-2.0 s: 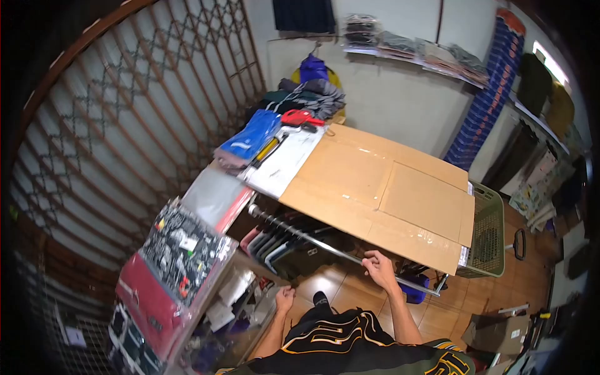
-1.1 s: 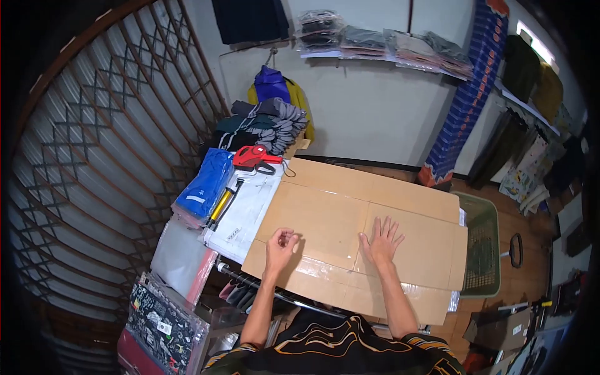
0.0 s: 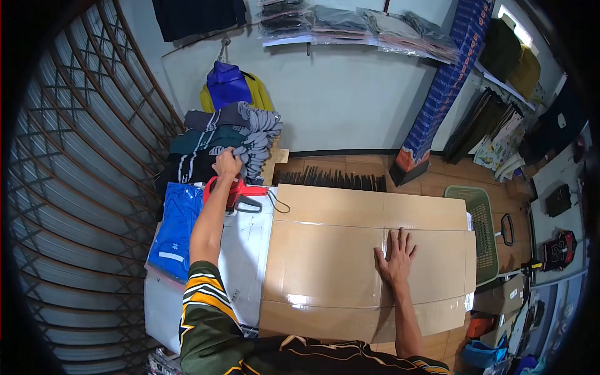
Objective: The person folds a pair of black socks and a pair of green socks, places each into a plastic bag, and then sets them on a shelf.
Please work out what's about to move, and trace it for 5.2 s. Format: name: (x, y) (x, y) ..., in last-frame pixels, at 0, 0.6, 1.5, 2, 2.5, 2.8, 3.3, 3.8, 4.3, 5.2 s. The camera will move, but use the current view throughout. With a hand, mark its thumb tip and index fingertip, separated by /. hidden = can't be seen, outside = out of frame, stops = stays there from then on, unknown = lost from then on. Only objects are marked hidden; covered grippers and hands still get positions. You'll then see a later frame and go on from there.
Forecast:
pair of black socks with grey soles: (202, 166) (188, 151) (439, 267) (389, 276) (398, 280) (398, 281) (404, 288) (391, 288) stops
left hand: (238, 156)/(233, 150) (177, 115)/(178, 108) (501, 206)/(476, 173) (308, 272)/(301, 258) (327, 278)/(326, 257) (328, 279)/(327, 263) (315, 283)/(323, 276) (318, 278)/(302, 269) (311, 271)/(300, 271) (314, 285)/(303, 272)
right hand: (376, 250)/(394, 232) (379, 251)/(394, 234) (416, 315)/(409, 290) (442, 298)/(445, 277) (443, 302)/(446, 277) (446, 300)/(448, 279) (462, 275)/(463, 267) (444, 280)/(457, 260) (448, 273)/(459, 265) (452, 264)/(459, 254)

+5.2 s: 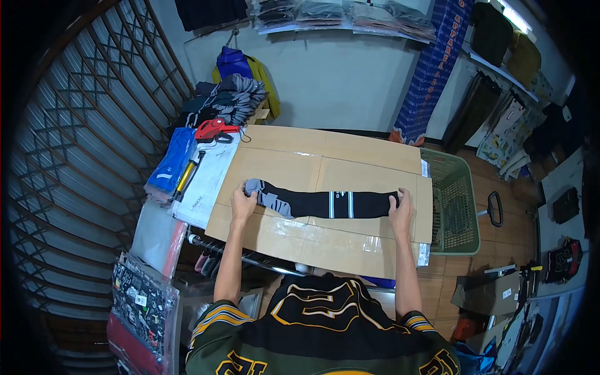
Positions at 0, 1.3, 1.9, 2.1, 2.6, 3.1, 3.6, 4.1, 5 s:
pair of black socks with grey soles: (320, 204) (323, 203) (323, 202) (322, 203) (315, 203) (308, 203) (304, 204) (302, 203) (324, 203)
left hand: (254, 193)/(247, 181) (341, 215)/(344, 200) (341, 214)/(341, 194) (341, 214)/(341, 194) (350, 220)/(349, 193) (312, 210)/(312, 189) (277, 202)/(247, 189) (278, 203)/(244, 190) (320, 224)/(322, 203)
right hand: (392, 196)/(401, 188) (380, 211)/(405, 203) (385, 200)/(402, 197) (385, 199)/(399, 198) (364, 197)/(372, 194) (331, 210)/(340, 197) (324, 227)/(328, 195) (322, 223)/(332, 194) (326, 223)/(341, 190)

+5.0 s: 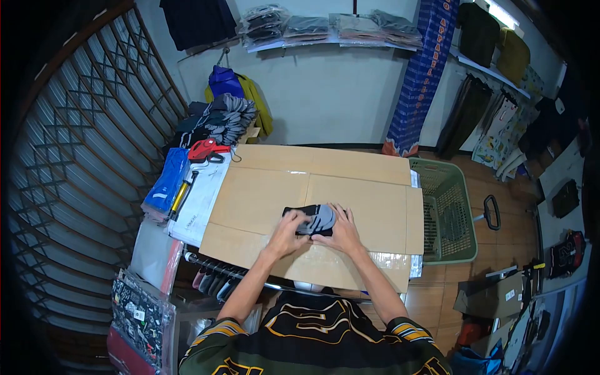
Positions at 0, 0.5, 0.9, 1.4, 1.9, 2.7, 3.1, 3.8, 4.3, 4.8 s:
clear plastic bag with white header: hidden hidden hidden hidden hidden (200, 338) (209, 353) (228, 347) (233, 337) (231, 310)
left hand: (308, 241)/(309, 220) (306, 242)/(311, 204) (306, 245)/(310, 219) (302, 246)/(299, 223) (223, 334)/(218, 328) (197, 344)/(201, 347) (209, 357)/(210, 357) (202, 358)/(201, 354) (208, 351)/(210, 346) (206, 329)/(211, 325)
right hand: (315, 239)/(328, 206) (321, 240)/(325, 209) (321, 229)/(322, 214) (325, 225)/(327, 210) (270, 293)/(269, 284) (240, 352)/(240, 348) (234, 352)/(237, 345) (243, 343)/(241, 339) (267, 332)/(266, 328) (289, 291)/(289, 284)

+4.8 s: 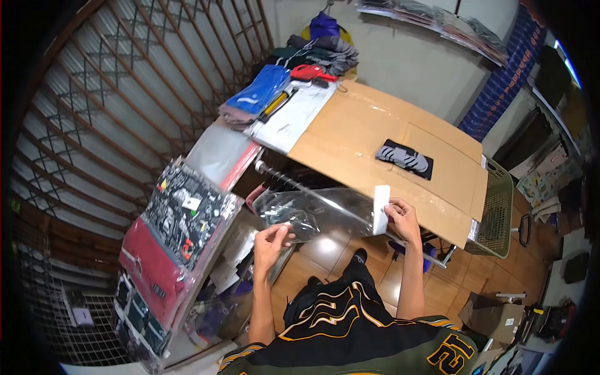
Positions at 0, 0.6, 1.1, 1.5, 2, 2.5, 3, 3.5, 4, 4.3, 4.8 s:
pair of black socks with grey soles: (405, 159) (402, 157) (443, 172) (441, 171) (420, 179) (415, 180) (410, 180) (406, 175) (404, 171) (399, 167) (394, 164)
clear plastic bag with white header: (321, 212) (382, 139) (388, 142) (390, 134) (393, 132) (396, 133) (398, 132) (391, 129) (383, 128) (375, 127) (366, 126)
left hand: (284, 227)/(290, 225) (354, 149)/(355, 140) (398, 188)/(391, 173) (396, 176)/(397, 164) (395, 178)/(401, 161) (394, 177)/(402, 160) (394, 173)/(401, 161) (389, 171)/(385, 156) (384, 168)/(378, 155) (383, 169)/(380, 155) (377, 168)/(366, 148)
right hand: (385, 207)/(384, 202) (407, 172)/(412, 150) (439, 185)/(455, 171) (437, 182)/(454, 165) (425, 195)/(434, 171) (420, 193)/(425, 169) (406, 188)/(419, 169) (402, 182)/(418, 164) (398, 186)/(411, 165) (394, 181)/(404, 161) (391, 181)/(399, 159)

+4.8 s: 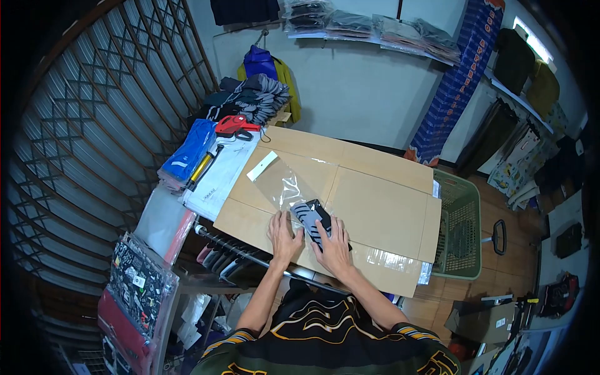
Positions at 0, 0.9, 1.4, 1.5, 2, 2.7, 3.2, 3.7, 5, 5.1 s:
pair of black socks with grey soles: (318, 223) (320, 227) (313, 219) (311, 215) (303, 205) (300, 184) (297, 173) (299, 176) (303, 181) (303, 181)
clear plastic bag with white header: (282, 186) (294, 178) (300, 171) (299, 170) (296, 174) (295, 174) (296, 171) (297, 173) (302, 176) (302, 176)
left hand: (300, 230)/(285, 211) (297, 229)/(291, 199) (294, 216)/(285, 189) (294, 215)/(286, 189) (293, 216)/(285, 188) (294, 216)/(286, 187) (293, 215)/(285, 186) (288, 199)/(280, 186) (287, 205)/(287, 206) (287, 204)/(286, 205)
right hand: (314, 244)/(319, 220) (322, 247)/(320, 225) (309, 238)/(312, 217) (306, 235)/(310, 214) (299, 229)/(313, 219) (304, 223)/(304, 214) (299, 218)/(298, 204) (322, 197)/(332, 195) (317, 219)/(321, 208) (316, 220)/(320, 207)

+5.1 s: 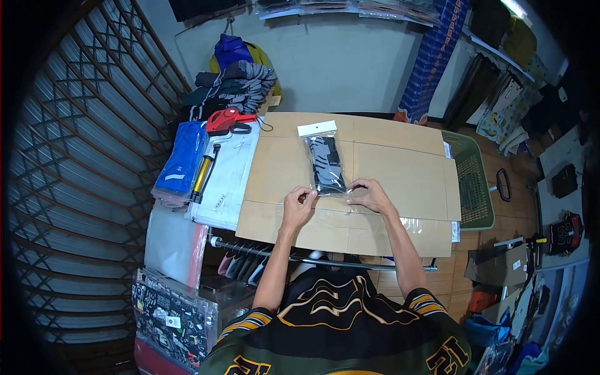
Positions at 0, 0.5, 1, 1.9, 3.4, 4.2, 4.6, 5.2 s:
pair of black socks with grey soles: (326, 165) (327, 164) (327, 165) (328, 171) (347, 203) (346, 201) (343, 201) (316, 263)
clear plastic bag with white header: (324, 160) (325, 160) (325, 160) (326, 166) (350, 211) (349, 209) (351, 208) (322, 263)
left hand: (315, 193)/(313, 195) (313, 189)/(311, 196) (313, 189)/(312, 192) (322, 194)/(321, 186) (316, 176)/(312, 175) (321, 180)/(321, 174) (323, 188)/(316, 185) (289, 271)/(287, 269)
right hand: (349, 203)/(349, 189) (346, 190)/(350, 187) (346, 180)/(352, 186) (344, 195)/(344, 182) (328, 201)/(333, 180) (328, 202)/(332, 180) (326, 207)/(333, 174) (301, 255)/(291, 222)

